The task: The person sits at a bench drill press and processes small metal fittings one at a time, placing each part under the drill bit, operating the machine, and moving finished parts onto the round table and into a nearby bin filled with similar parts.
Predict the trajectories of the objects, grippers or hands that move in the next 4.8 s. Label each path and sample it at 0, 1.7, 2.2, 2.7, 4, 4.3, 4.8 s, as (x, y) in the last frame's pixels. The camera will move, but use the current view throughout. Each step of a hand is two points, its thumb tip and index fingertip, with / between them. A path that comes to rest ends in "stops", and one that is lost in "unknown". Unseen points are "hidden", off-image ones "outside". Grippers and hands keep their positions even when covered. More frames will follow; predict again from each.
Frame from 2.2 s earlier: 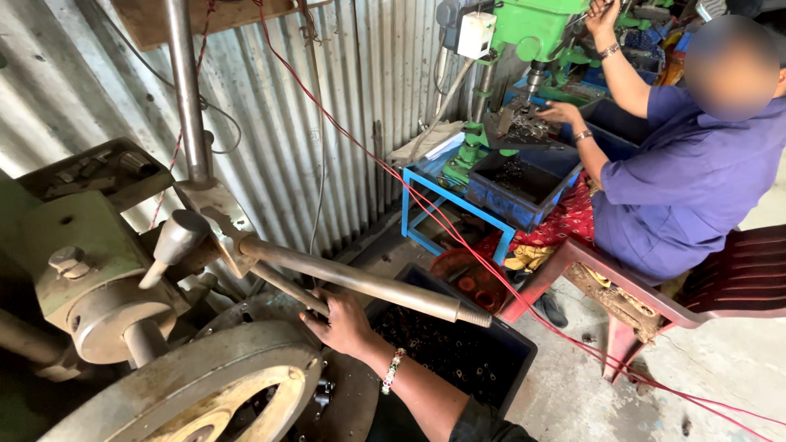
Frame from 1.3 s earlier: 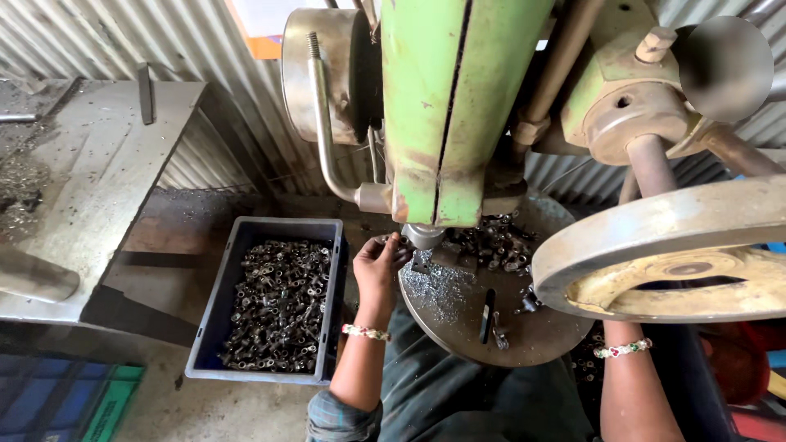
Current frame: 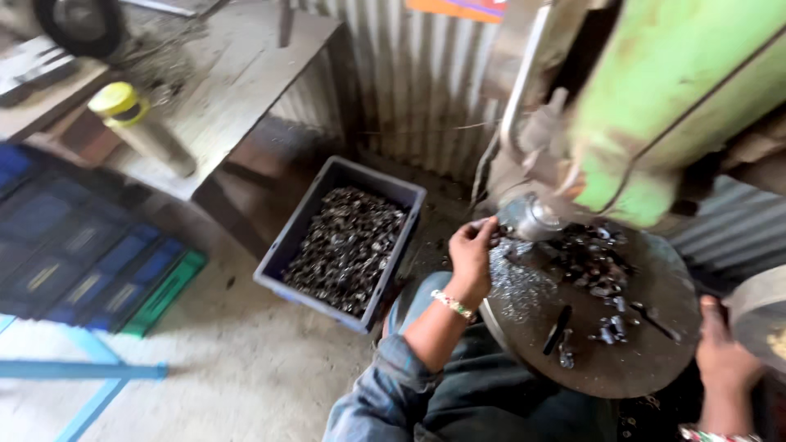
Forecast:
drill press feed lever: hidden hidden (780, 259) (785, 241) outside outside outside
right hand: (705, 301)/(711, 319) (723, 271)/(759, 261) outside/(772, 252) (736, 280)/(775, 257) (718, 278)/(746, 286) (717, 280)/(757, 286) (748, 266)/(745, 283)

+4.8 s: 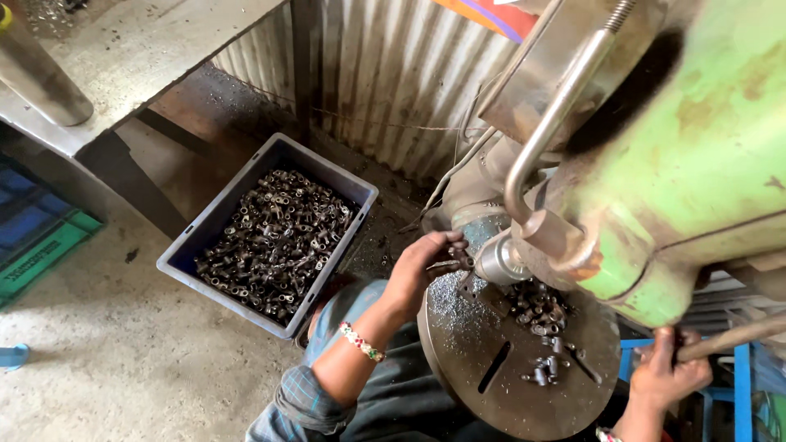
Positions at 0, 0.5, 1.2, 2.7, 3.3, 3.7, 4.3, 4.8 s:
drill press feed lever: (734, 336) hidden hidden (720, 322) hidden hidden hidden hidden
small metal fitting: (454, 257) (458, 257) (455, 244) (457, 256) (462, 252) (416, 215) hidden hidden
left hand: (434, 237)/(460, 239) (461, 252)/(464, 249) (461, 227)/(462, 223) (465, 245)/(451, 256) (469, 241)/(460, 251) (402, 199)/(404, 211) (520, 363)/(516, 353) (524, 371)/(520, 354)
right hand: (665, 320)/(658, 335) (674, 216)/(679, 234) (644, 321)/(651, 326) (650, 302)/(661, 317) (662, 254)/(670, 268) (634, 327)/(647, 338) (637, 320)/(665, 310) (632, 320)/(657, 318)

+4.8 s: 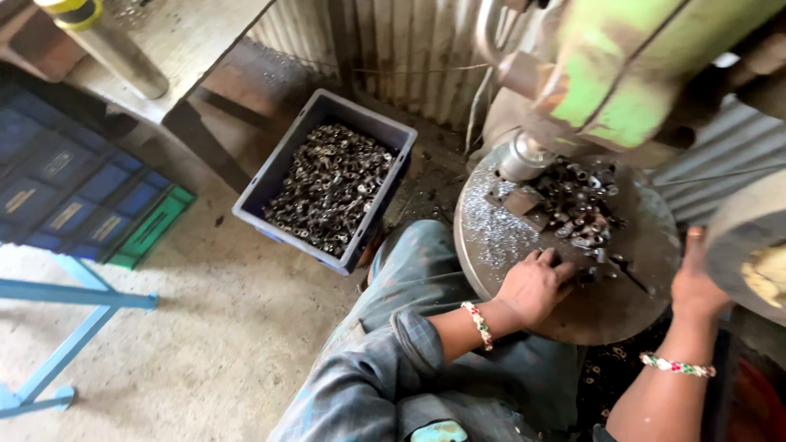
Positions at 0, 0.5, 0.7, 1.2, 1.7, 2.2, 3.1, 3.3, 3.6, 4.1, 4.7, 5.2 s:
small metal fitting: hidden (462, 179) (484, 175) (494, 181) (494, 178) (451, 158) (494, 182) (500, 183) (496, 176) (494, 179) (482, 160) (481, 162)
left hand: (569, 287)/(565, 272) (457, 180)/(455, 173) (478, 172)/(477, 165) (489, 175)/(494, 172) (495, 172)/(500, 170) (454, 146)/(450, 160) (502, 169)/(495, 181) (507, 171)/(499, 181) (505, 162)/(499, 169) (503, 165)/(491, 176) (500, 157)/(490, 173) (489, 141)/(482, 156)
right hand: (695, 228)/(727, 223) (703, 233)/(719, 241) (706, 234)/(725, 245) (717, 221)/(732, 233) (748, 100)/(754, 119) (702, 247)/(720, 257) (730, 193)/(744, 211) (749, 145)/(760, 163) (759, 149)/(768, 165) (759, 150)/(759, 172) (711, 245)/(730, 259) (696, 236)/(701, 247)

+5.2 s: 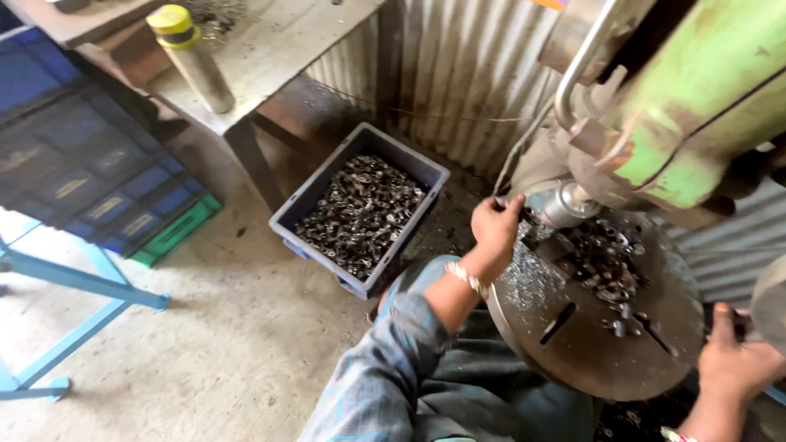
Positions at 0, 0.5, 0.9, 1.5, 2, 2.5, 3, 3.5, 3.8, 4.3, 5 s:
drill press feed lever: hidden hidden hidden outside (763, 258) (750, 311) (756, 320) (761, 329) (765, 335) (767, 338) outside
small metal fitting: hidden hidden hidden hidden hidden hidden hidden (532, 285) (511, 240) (506, 231) (435, 233)
left hand: (523, 190)/(515, 204) (378, 179)/(390, 184) (607, 360)/(621, 334) (612, 247)/(614, 220) (615, 238)/(619, 212) (619, 263)/(629, 238) (611, 282)/(617, 270) (533, 273)/(532, 265) (511, 237)/(512, 224) (512, 222)/(517, 219) (438, 225)/(445, 224)
right hand: (718, 306)/(724, 318) (725, 310)/(748, 309) (699, 310)/(741, 304) (691, 299)/(717, 295) (682, 297)/(706, 305) (696, 298)/(728, 308) (715, 306)/(749, 307) (724, 311)/(738, 328) (726, 308)/(744, 321) (729, 309)/(743, 324) (725, 320)/(748, 331)

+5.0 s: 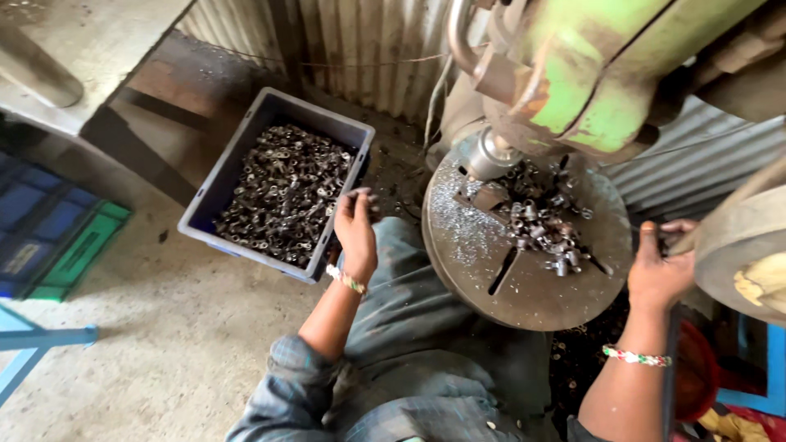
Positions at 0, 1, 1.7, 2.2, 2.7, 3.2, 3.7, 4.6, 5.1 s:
drill press feed lever: (725, 215) hidden (754, 199) (750, 177) (745, 185) (749, 181) (738, 212) (712, 229) (699, 237)
left hand: (365, 189)/(373, 187) (498, 246)/(493, 239) (455, 166)/(452, 161) (463, 164)/(466, 165) (443, 150)/(443, 154) (443, 145)/(435, 167) (448, 152)/(439, 171) (465, 163)/(462, 179) (450, 154)/(451, 169)
right hand: (645, 227)/(665, 233) (662, 232)/(683, 231) (658, 222)/(670, 233) (679, 158)/(681, 180) (666, 181)/(672, 197) (648, 215)/(667, 219) (651, 224)/(666, 234) (690, 115)/(692, 127) (655, 221)/(664, 235)

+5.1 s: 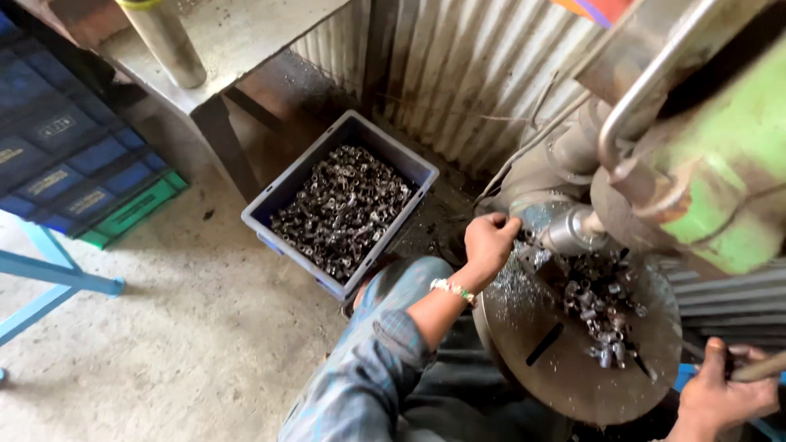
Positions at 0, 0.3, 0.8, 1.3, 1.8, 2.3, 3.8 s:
drill press feed lever: (759, 368) (740, 356) outside outside outside outside (725, 345)
small metal fitting: (521, 236) (501, 205) hidden hidden hidden hidden hidden
small metal fitting: hidden hidden hidden hidden (502, 240) (524, 234) (508, 227)
left hand: (516, 218)/(513, 231) (488, 185)/(489, 197) (508, 288)/(509, 286) (574, 318)/(591, 302) (509, 249)/(503, 234) (522, 229)/(529, 227) (515, 208)/(503, 224)
right hand: (711, 338)/(719, 355) (699, 333)/(722, 339) (699, 319)/(717, 324) (700, 318)/(715, 324) (706, 322)/(725, 335) (715, 327)/(729, 342) (700, 335)/(714, 349)

